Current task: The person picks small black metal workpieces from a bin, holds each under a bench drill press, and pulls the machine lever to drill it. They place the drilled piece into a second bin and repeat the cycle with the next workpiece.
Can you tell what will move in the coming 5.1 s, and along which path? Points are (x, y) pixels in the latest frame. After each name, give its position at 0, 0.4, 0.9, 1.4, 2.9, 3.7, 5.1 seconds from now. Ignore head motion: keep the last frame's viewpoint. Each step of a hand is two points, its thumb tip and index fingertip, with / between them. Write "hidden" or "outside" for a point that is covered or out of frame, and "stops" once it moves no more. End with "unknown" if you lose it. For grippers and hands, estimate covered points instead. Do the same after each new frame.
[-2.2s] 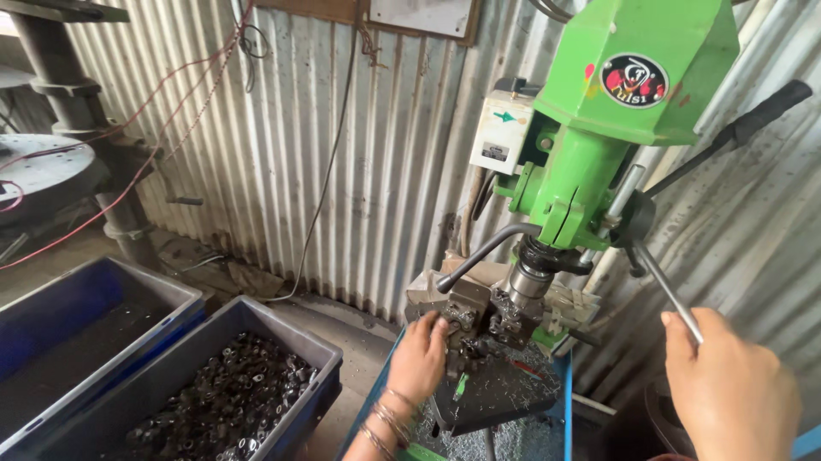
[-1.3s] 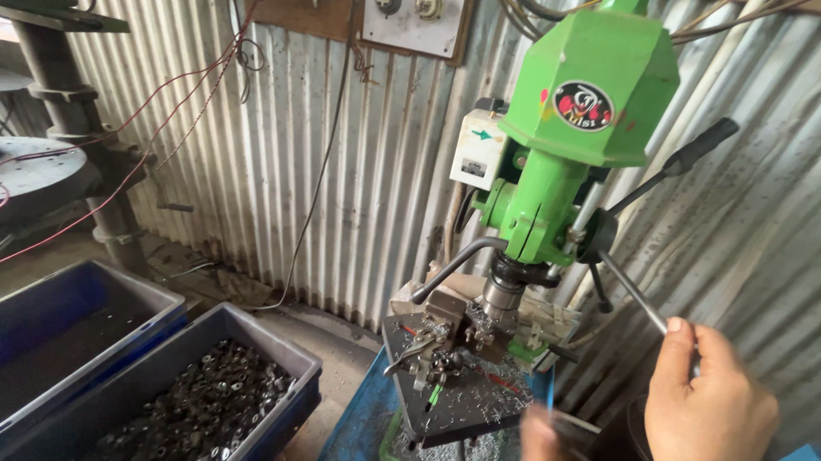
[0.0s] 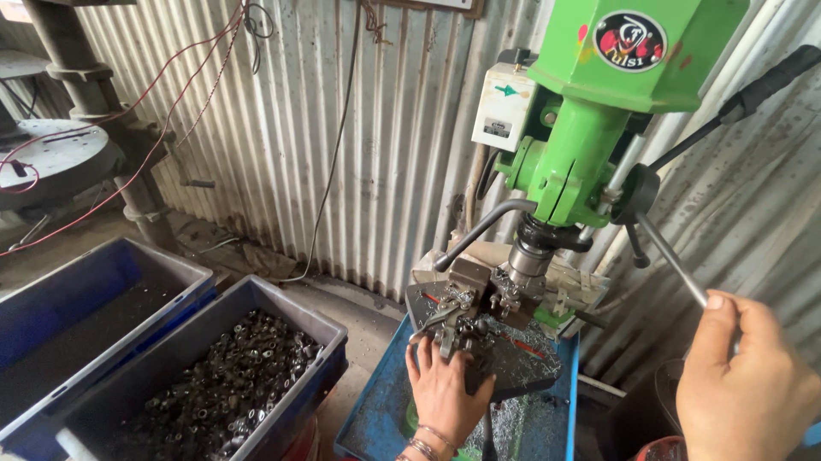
drill press feed lever: (665, 251) (660, 243) (654, 241) (655, 240) (627, 253) (630, 261) (615, 260)
metal toggle clamp with handle: (443, 319) (443, 319) (443, 319) (443, 319) (458, 295) (456, 297) (451, 310)
small black metal workpiece: (472, 362) (485, 367) (493, 319) (502, 308) stops
left hand: (487, 380)/(466, 353) (509, 387)/(503, 370) (487, 307)/(477, 297) (476, 308)/(496, 301) (452, 247)/(448, 235) (449, 247)/(444, 233) (439, 257)/(436, 246)
right hand: (724, 320)/(719, 315) (715, 301)/(709, 303) (709, 291)/(699, 288) (708, 292)/(701, 290) (628, 313)/(634, 322) (621, 303)/(638, 336) (607, 301)/(626, 331)

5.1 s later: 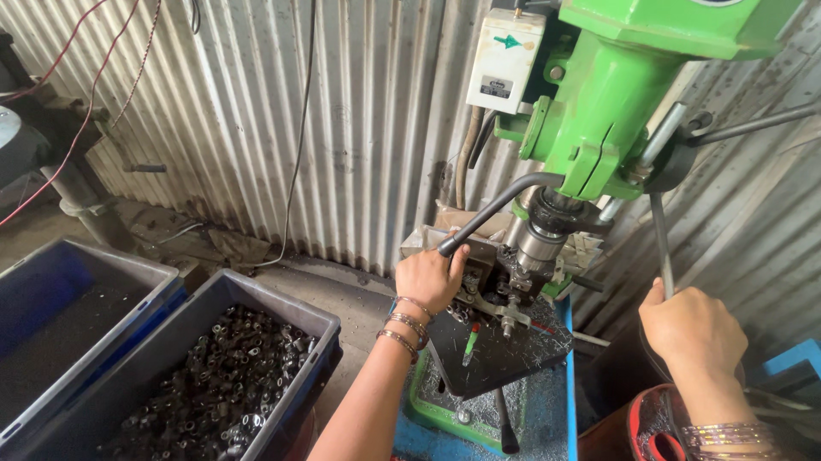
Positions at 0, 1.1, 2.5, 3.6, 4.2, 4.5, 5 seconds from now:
drill press feed lever: (662, 237) (659, 235) (652, 225) (720, 262) (732, 265) stops
metal toggle clamp with handle: (477, 302) (477, 300) (475, 299) (461, 314) stops
left hand: (465, 248)/(456, 234) (467, 248)/(452, 256) (464, 246)/(454, 230) (516, 301)/(539, 297) outside/(651, 419) (562, 375)/(527, 328) (567, 399)/(553, 355)
right hand: (657, 284)/(675, 313) (655, 280)/(665, 303) (643, 255)/(648, 279) (738, 322)/(739, 342) (752, 329)/(756, 353) (752, 327)/(756, 352) (746, 325)/(755, 353)

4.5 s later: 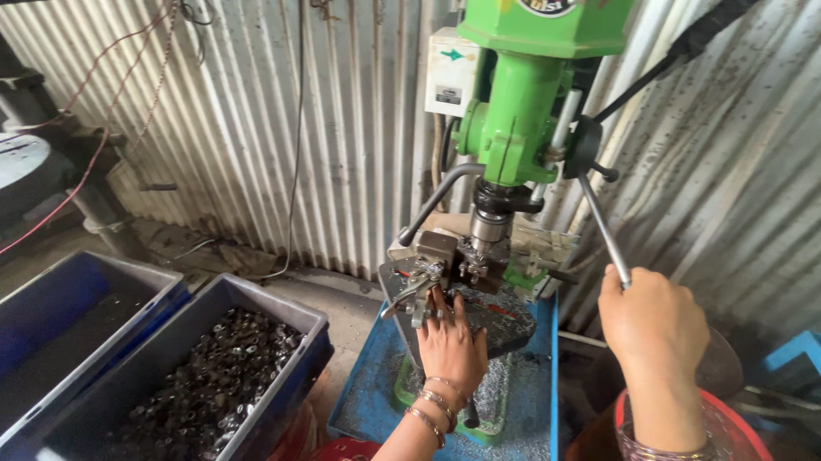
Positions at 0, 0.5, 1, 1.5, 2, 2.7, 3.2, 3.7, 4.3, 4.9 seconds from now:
drill press feed lever: (600, 223) (597, 221) (595, 221) (594, 221) (595, 221) (594, 215) (585, 215) (576, 210) stops
metal toggle clamp with handle: (414, 289) (414, 289) (414, 289) (414, 289) (414, 289) (414, 274) (434, 280) (431, 278) stops
small black metal workpiece: hidden (459, 309) (457, 314) (481, 299) (469, 284) (465, 266) stops
left hand: (482, 331)/(453, 292) (482, 350)/(472, 314) (480, 338)/(474, 320) (481, 304)/(483, 290) (462, 268)/(455, 264) (413, 270)/(406, 258) (426, 233)/(413, 208) (420, 226)/(411, 212) (416, 229)/(406, 212) (415, 230)/(406, 211)
right hand: (611, 270)/(624, 294) (608, 269)/(625, 296) (604, 270)/(619, 299) (604, 269)/(616, 295) (604, 267)/(616, 295) (601, 262)/(615, 285) (591, 256)/(602, 285) (573, 246)/(580, 264) (567, 245)/(573, 261) (568, 247)/(573, 269)

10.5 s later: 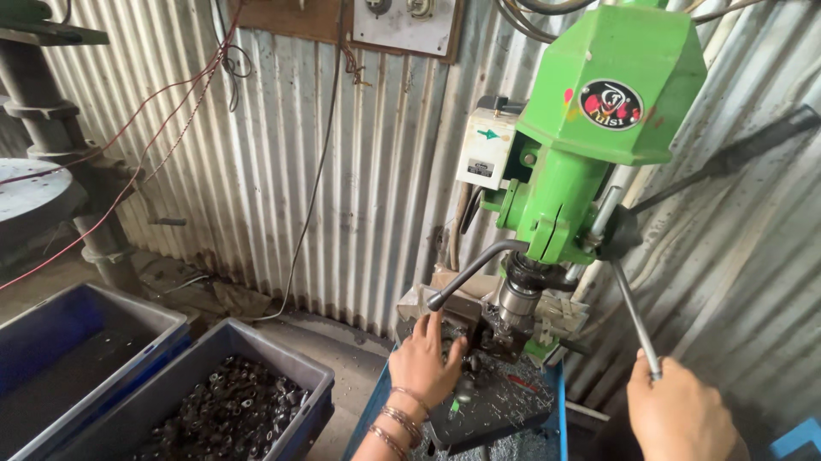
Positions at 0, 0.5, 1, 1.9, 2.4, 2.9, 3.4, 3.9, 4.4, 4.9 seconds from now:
drill press feed lever: (634, 311) (652, 319) (656, 322) (651, 328) (648, 322) (647, 320) (640, 315) (624, 301) (603, 288) (600, 287)
metal toggle clamp with handle: (446, 336) (446, 373) (446, 373) (446, 373) (446, 373) (446, 373) (451, 338) (456, 351) (451, 350) (449, 347)
small black metal workpiece: (502, 341) (508, 360) hidden hidden hidden hidden hidden hidden hidden hidden
small black metal workpiece: hidden hidden hidden (465, 399) (489, 372) (494, 356) (491, 342) stops
left hand: (460, 337)/(435, 306) (485, 351)/(510, 350) outside/(647, 456) (498, 436)/(498, 421) (496, 366)/(489, 350) (501, 354)/(489, 343) (460, 333)/(451, 321) (457, 303)/(449, 290) (450, 300)/(443, 292) (449, 297)/(442, 291)
right hand: (643, 355)/(653, 371) (665, 371)/(675, 392) (669, 369)/(676, 390) (666, 377)/(674, 403) (663, 371)/(669, 396) (659, 368)/(665, 395) (651, 360)/(661, 391) (635, 356)/(653, 374) (594, 314)/(607, 319) (589, 306)/(605, 314)

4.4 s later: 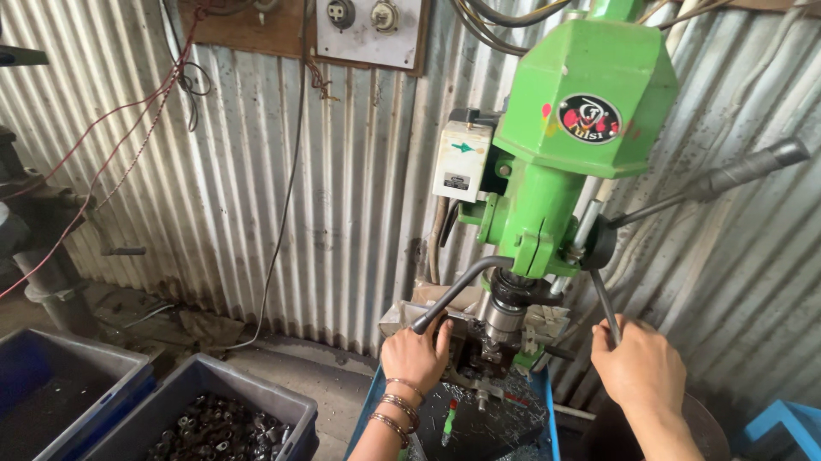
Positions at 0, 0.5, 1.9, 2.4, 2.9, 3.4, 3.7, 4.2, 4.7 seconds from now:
right hand: (598, 329)/(610, 332) (593, 320)/(608, 327) (597, 320)/(613, 338) (598, 318)/(611, 337) (597, 316)/(609, 336) stops

